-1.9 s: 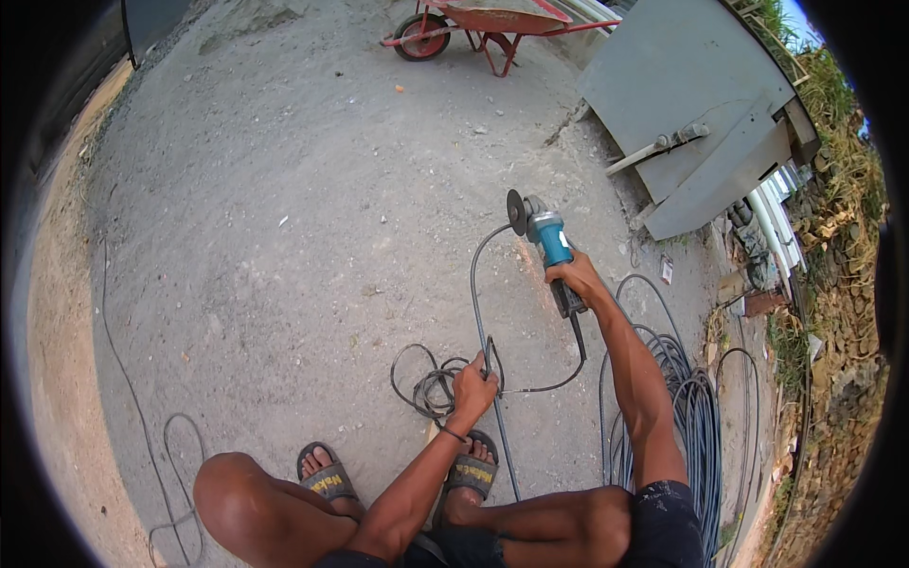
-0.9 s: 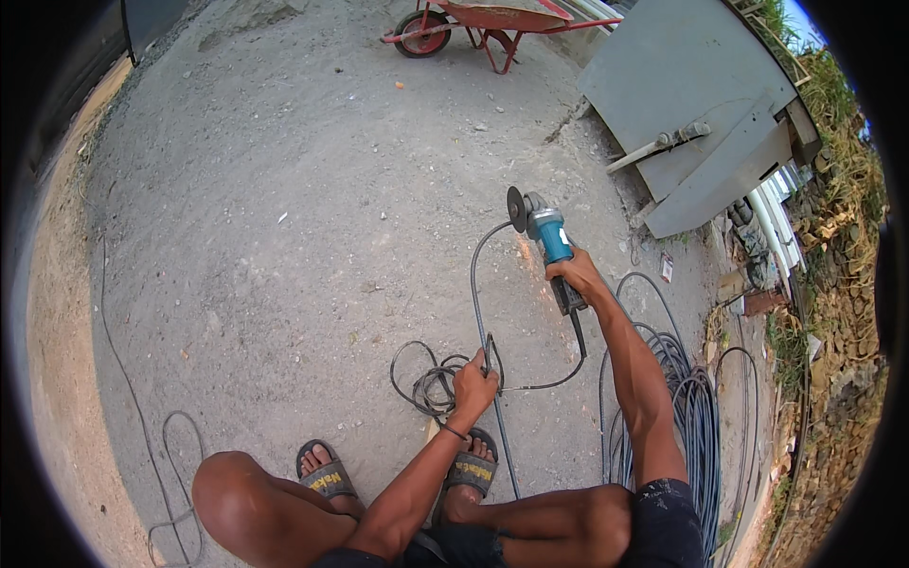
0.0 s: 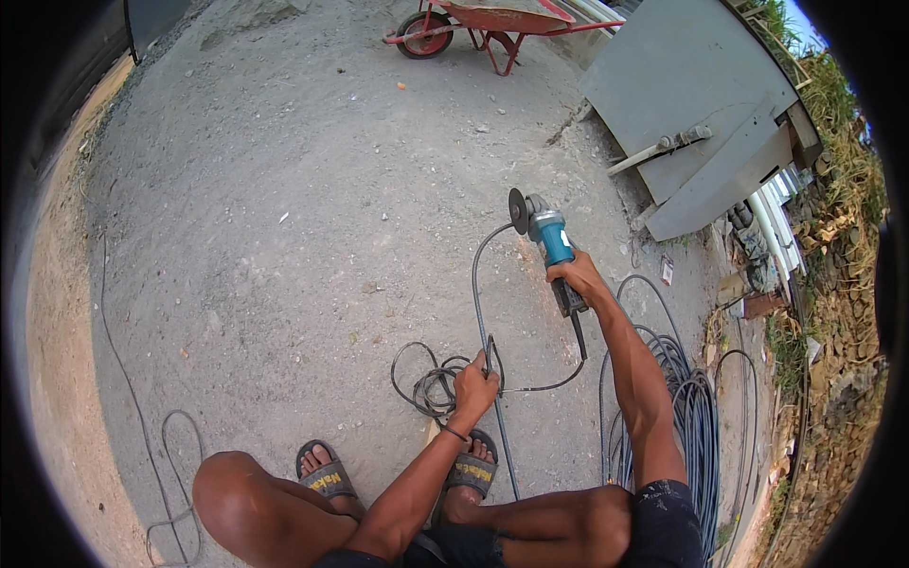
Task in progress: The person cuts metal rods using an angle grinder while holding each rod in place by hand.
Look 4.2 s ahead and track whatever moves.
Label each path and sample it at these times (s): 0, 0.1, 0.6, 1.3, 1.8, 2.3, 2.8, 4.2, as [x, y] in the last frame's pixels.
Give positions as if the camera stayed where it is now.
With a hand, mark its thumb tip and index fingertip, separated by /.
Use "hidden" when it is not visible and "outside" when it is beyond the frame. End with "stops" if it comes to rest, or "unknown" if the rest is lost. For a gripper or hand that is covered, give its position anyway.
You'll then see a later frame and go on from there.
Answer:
teal angle grinder: [551, 240] [550, 240] [551, 240] [552, 240] [550, 239] [552, 240] [551, 239] [612, 210]
right hand: [550, 276]/[555, 263] [549, 276]/[553, 262] [549, 276]/[554, 260] [549, 276]/[554, 262] [549, 277]/[553, 266] [550, 276]/[555, 264] [549, 275]/[555, 262] [599, 247]/[601, 237]

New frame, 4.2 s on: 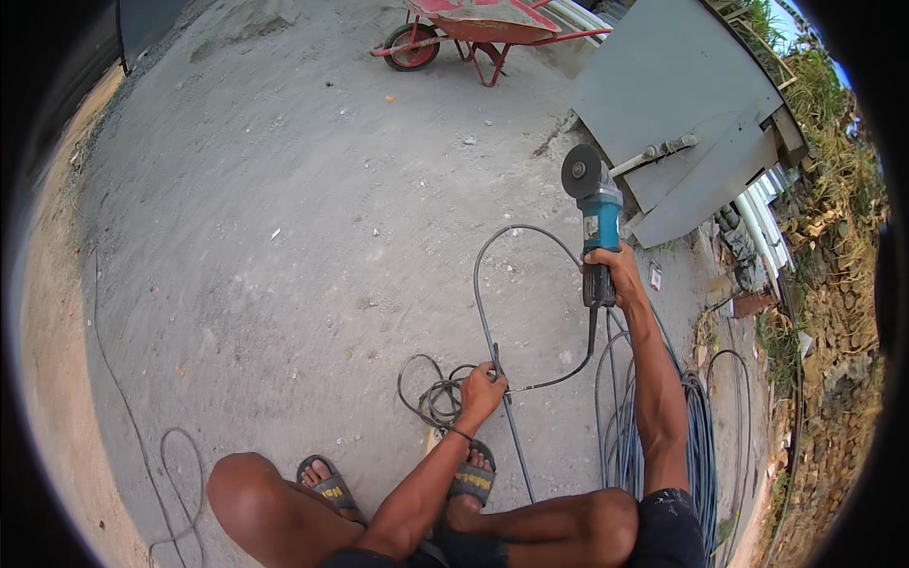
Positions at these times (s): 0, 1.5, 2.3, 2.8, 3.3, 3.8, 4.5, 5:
teal angle grinder: [599, 222] [636, 292] [653, 325] [734, 427] [723, 413] [749, 409] [666, 358] [645, 351]
curved metal rod: [489, 338] [467, 351] [470, 401] stops
coiled black power cord: [436, 395] [436, 395] [446, 391] [494, 435] [486, 424] [575, 472] stops
left hand: [502, 379]/[491, 364] [485, 378]/[458, 352] [436, 388]/[433, 360] [528, 474]/[547, 458] [535, 446]/[536, 413] [581, 511]/[568, 510] [672, 409]/[651, 394] [660, 398]/[644, 385]
right hand: [588, 258]/[589, 248] [625, 326]/[620, 315] [634, 367]/[627, 349] [703, 460]/[692, 439] [690, 450]/[686, 425] [736, 442]/[732, 421] [662, 392]/[660, 374] [644, 385]/[642, 368]

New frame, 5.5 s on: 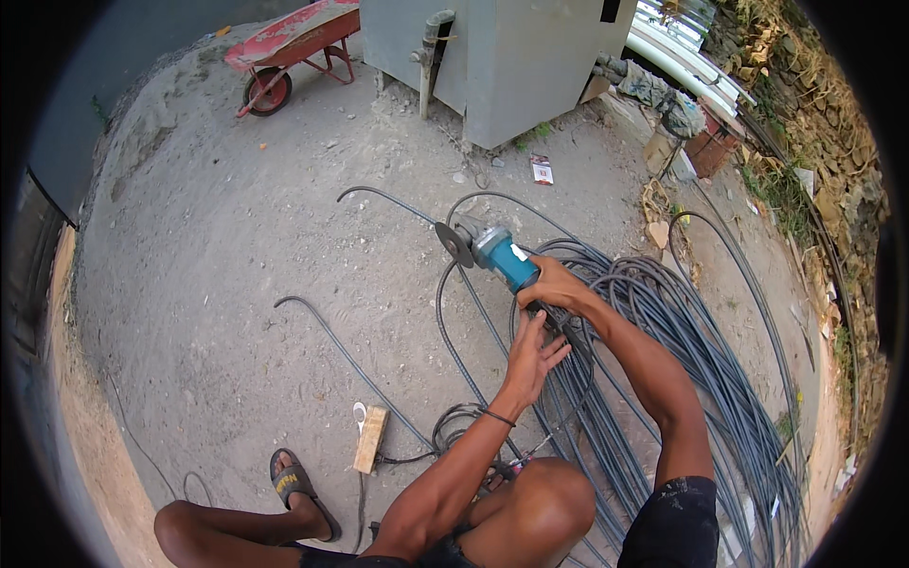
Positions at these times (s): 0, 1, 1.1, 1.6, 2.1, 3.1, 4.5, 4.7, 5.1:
left hand: [541, 314]/[529, 304] [538, 314]/[529, 303] [537, 314]/[528, 302] [540, 321]/[532, 309] [428, 371]/[435, 389] [381, 356]/[388, 352] stops

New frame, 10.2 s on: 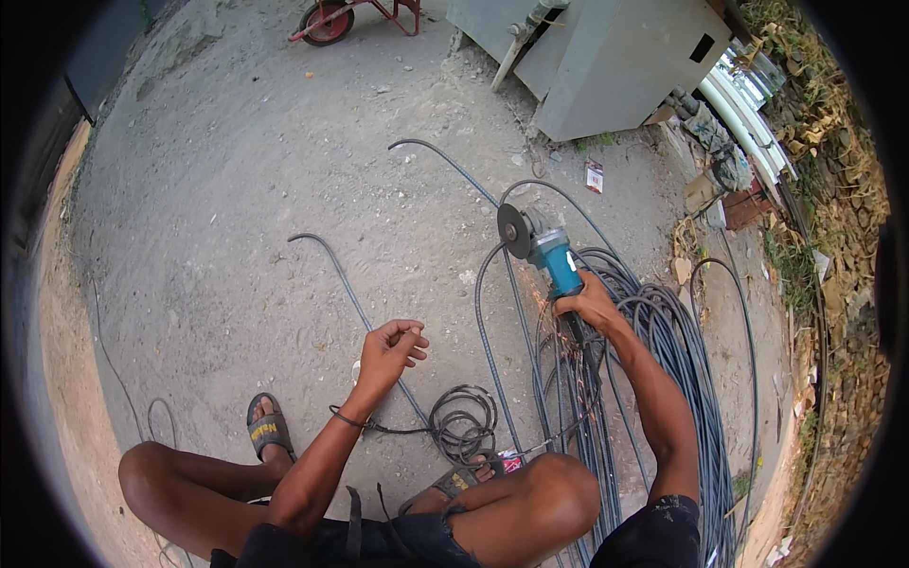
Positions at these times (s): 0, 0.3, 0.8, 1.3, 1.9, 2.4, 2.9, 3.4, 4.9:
teal angle grinder: [555, 261] [557, 261] [557, 261] [558, 261] [554, 262] [554, 262] [556, 260] [555, 258] [653, 335]
curved metal rod: [489, 356] [489, 356] [489, 356] [490, 356] [488, 357] [488, 357] [492, 356] [493, 354] [451, 370]
left hand: [415, 328]/[422, 329] [463, 370]/[459, 362] [506, 388]/[498, 393] [505, 387]/[498, 395] [504, 387]/[498, 394] [505, 386]/[498, 397] [506, 387]/[498, 398] [507, 387]/[498, 400] [457, 383]/[460, 391]
right hand: [557, 308]/[560, 286] [558, 308]/[561, 285] [557, 308]/[560, 284] [557, 308]/[559, 283] [556, 308]/[559, 286] [556, 308]/[559, 286] [557, 307]/[561, 284] [556, 305]/[559, 284] [635, 380]/[636, 351]

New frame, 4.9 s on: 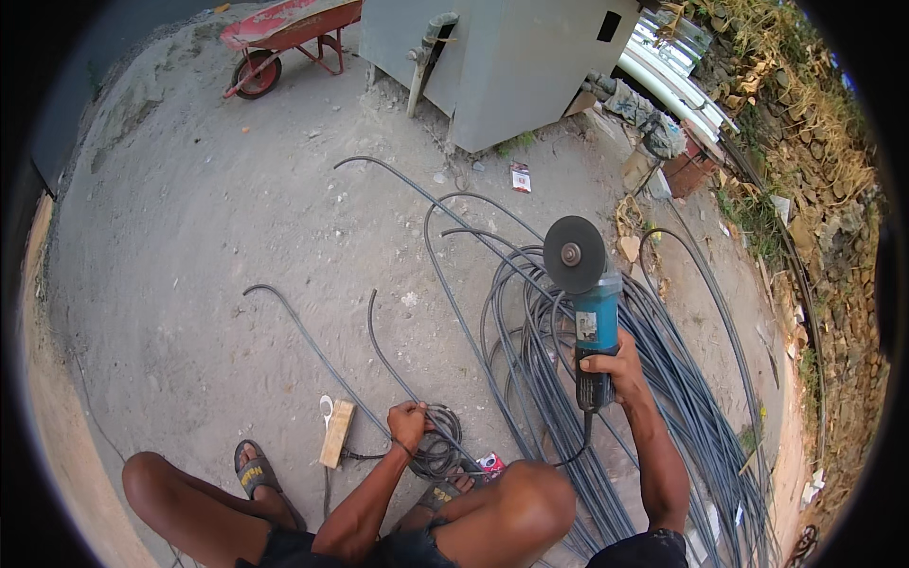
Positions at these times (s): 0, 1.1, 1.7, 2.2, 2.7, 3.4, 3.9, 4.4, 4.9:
teal angle grinder: [594, 315] [612, 374] [646, 393] [613, 382] [588, 373] [591, 342] [556, 261] [643, 315] [679, 398]
curved metal rod: [405, 388] [442, 377] [433, 397] [379, 390] [343, 361] stops
long looped metal rod: [440, 277] [440, 277] [440, 277] [440, 277] [440, 277] [422, 289] [421, 264] [442, 248] [478, 221]
left hand: [421, 400]/[426, 408] [460, 370]/[460, 387] [417, 370]/[427, 378] [341, 342]/[353, 344] [452, 316]/[451, 313] [447, 338]/[453, 346] [454, 336]/[459, 337] [520, 272]/[522, 267] [529, 249]/[524, 249]
right hand: [584, 363]/[581, 335] [595, 420]/[599, 395] [617, 440]/[621, 413] [584, 439]/[593, 403] [569, 425]/[576, 394] [580, 390]/[582, 366] [556, 306]/[558, 284] [631, 357]/[630, 338] [664, 431]/[665, 417]

